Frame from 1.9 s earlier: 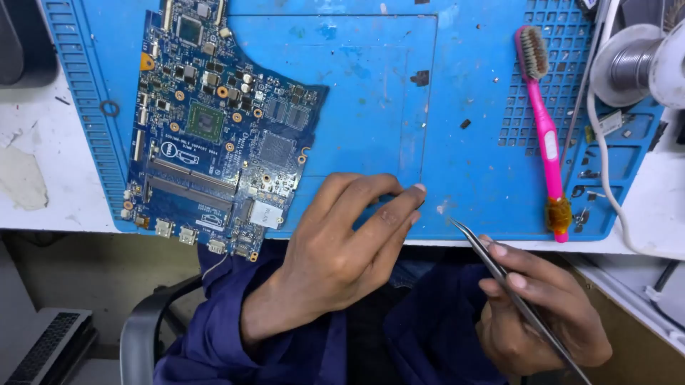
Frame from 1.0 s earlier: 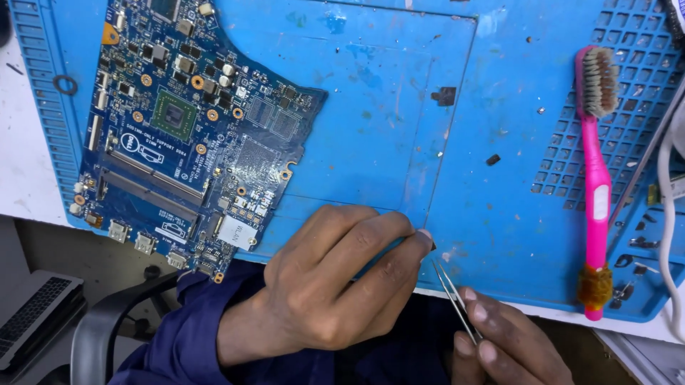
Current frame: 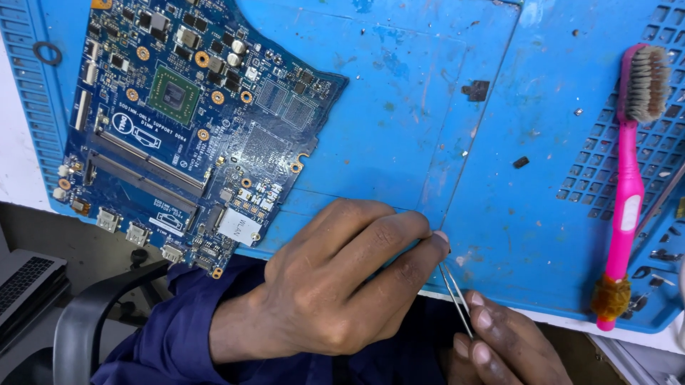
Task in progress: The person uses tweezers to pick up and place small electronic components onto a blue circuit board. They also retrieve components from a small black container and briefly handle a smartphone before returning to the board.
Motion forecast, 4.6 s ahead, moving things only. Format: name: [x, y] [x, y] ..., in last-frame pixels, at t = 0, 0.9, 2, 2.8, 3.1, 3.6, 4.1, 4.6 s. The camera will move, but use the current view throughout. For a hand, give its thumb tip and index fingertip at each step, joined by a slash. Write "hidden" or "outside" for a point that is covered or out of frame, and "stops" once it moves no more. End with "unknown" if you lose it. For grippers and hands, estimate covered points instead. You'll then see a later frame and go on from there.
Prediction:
curved metal tweezers: [471, 334] [468, 332] [474, 334] [474, 335] [470, 334] [470, 331] [495, 343] [550, 367]
left hand: [445, 256]/[443, 245] [443, 255]/[440, 248] [441, 251]/[436, 245] [442, 249]/[436, 247] [440, 252]/[435, 246] [441, 253]/[438, 246] [442, 252]/[439, 247] [428, 269]/[448, 245]
right hand: [464, 343]/[477, 337] [464, 335]/[474, 335] [472, 335]/[482, 336] [464, 343]/[481, 332] [463, 337]/[473, 331] [465, 334]/[475, 331] [490, 344]/[515, 338] [564, 380]/[506, 327]

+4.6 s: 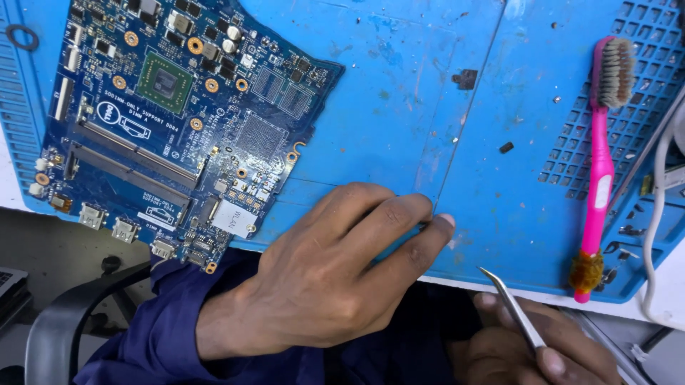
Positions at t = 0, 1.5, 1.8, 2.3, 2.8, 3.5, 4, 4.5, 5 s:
curved metal tweezers: [533, 338] [496, 313] [499, 314] [502, 323] outside outside outside outside outside
left hand: [425, 246]/[441, 224] [423, 249]/[422, 233] [420, 247]/[424, 231] [420, 252]/[427, 234] outside unknown
right hand: [547, 349]/[491, 305] [488, 308]/[495, 291] [504, 315]/[519, 302] [497, 312]/[511, 307] outside outside outside unknown

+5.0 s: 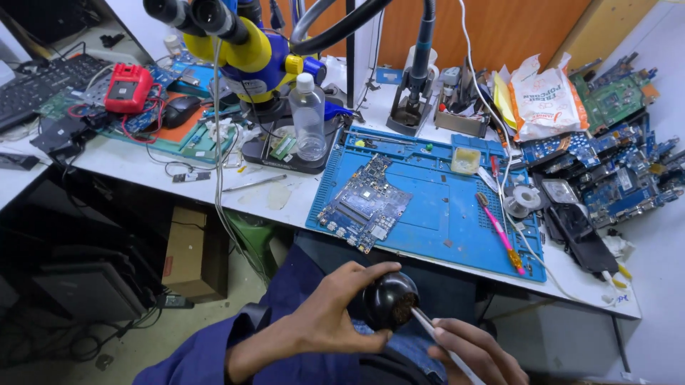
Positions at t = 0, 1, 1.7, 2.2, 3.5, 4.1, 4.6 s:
curved metal tweezers: [449, 352] [425, 363] [431, 351] [430, 347] [438, 348] [440, 344] [427, 344]
round black container of brass wool: [390, 301] [385, 307] [381, 296] [380, 295] [377, 284] [378, 288] [378, 293]
left hand: [387, 333]/[401, 266] [378, 334]/[396, 266] [377, 326]/[392, 260] [378, 329]/[393, 260] [377, 319]/[389, 255] stops
right hand: [425, 351]/[430, 325] [401, 339]/[401, 321] [399, 335]/[399, 317] [399, 314]/[400, 308] [407, 326]/[407, 318] [413, 318]/[409, 314] [395, 313]/[394, 306]

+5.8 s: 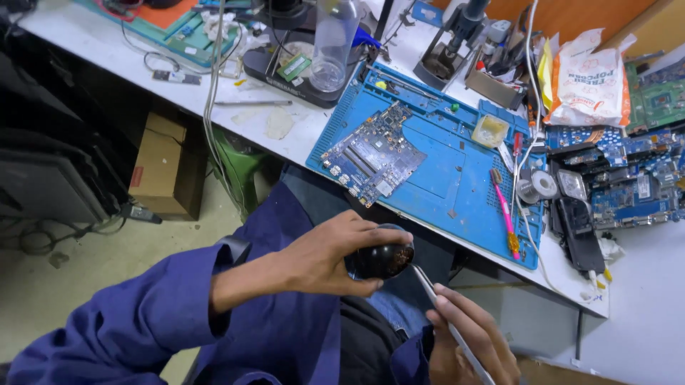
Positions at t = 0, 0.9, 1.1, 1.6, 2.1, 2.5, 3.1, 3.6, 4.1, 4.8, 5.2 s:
curved metal tweezers: [455, 330] [455, 327] [452, 327] [440, 321] [517, 330] [505, 326] [475, 331] [457, 319] [452, 316] [442, 308] [443, 307]
round black container of brass wool: [382, 253] [382, 253] [386, 257] [390, 266] [391, 259] [392, 258] [391, 261] [388, 260] [386, 258] [390, 265] [388, 258]
right hand: [428, 300]/[428, 293] [426, 292]/[428, 287] [426, 291]/[424, 285] [417, 288]/[419, 280] [504, 325]/[499, 306] [487, 319]/[499, 309] [441, 296]/[447, 294] [419, 291]/[427, 284] [422, 289]/[429, 286] [413, 283]/[418, 281] [405, 282]/[412, 277]

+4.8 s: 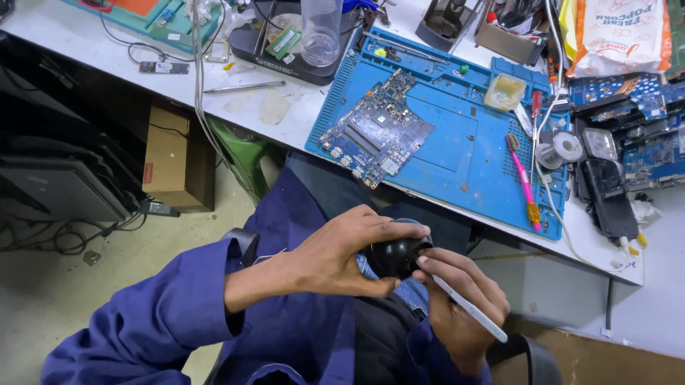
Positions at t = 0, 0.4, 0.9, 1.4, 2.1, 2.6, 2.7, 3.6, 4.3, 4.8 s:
curved metal tweezers: [455, 295] [456, 294] [460, 324] [436, 304] [424, 296] [413, 290] [428, 302] [541, 312] [593, 287] [564, 278]
round black container of brass wool: [398, 250] [395, 244] [385, 240] [385, 237] [385, 242] [384, 236] [385, 240] [384, 241] [485, 47] [488, 38]
left hand: [393, 277]/[422, 229] [396, 267]/[421, 224] [390, 248]/[404, 215] [389, 244]/[401, 210] [392, 246]/[401, 211] [391, 246]/[401, 213] [391, 246]/[400, 212] [386, 242]/[400, 212] [495, 89]/[501, 26] [486, 63]/[513, 7]
right hand: [422, 270]/[427, 268] [414, 269]/[420, 263] [429, 299]/[437, 289] [410, 280]/[414, 272] [398, 267]/[400, 263] [389, 268]/[393, 265] [396, 272]/[399, 269] [531, 300]/[524, 295] [582, 273]/[574, 271] [553, 265]/[545, 261]

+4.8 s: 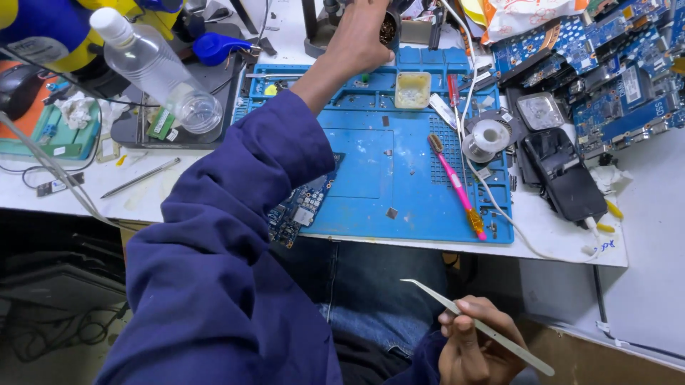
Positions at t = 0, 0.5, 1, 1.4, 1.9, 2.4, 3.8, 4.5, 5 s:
curved metal tweezers: [481, 326] [492, 292] [465, 237] [453, 223] [451, 233] [446, 233] [461, 242] [452, 238] [453, 236]
right hand: [465, 314]/[462, 304] [478, 284]/[482, 277] [452, 232]/[456, 223] [439, 218]/[444, 215] [440, 228]/[444, 226] [435, 228]/[439, 226] [449, 236]/[468, 238] [437, 234]/[456, 231] [437, 233]/[457, 230]

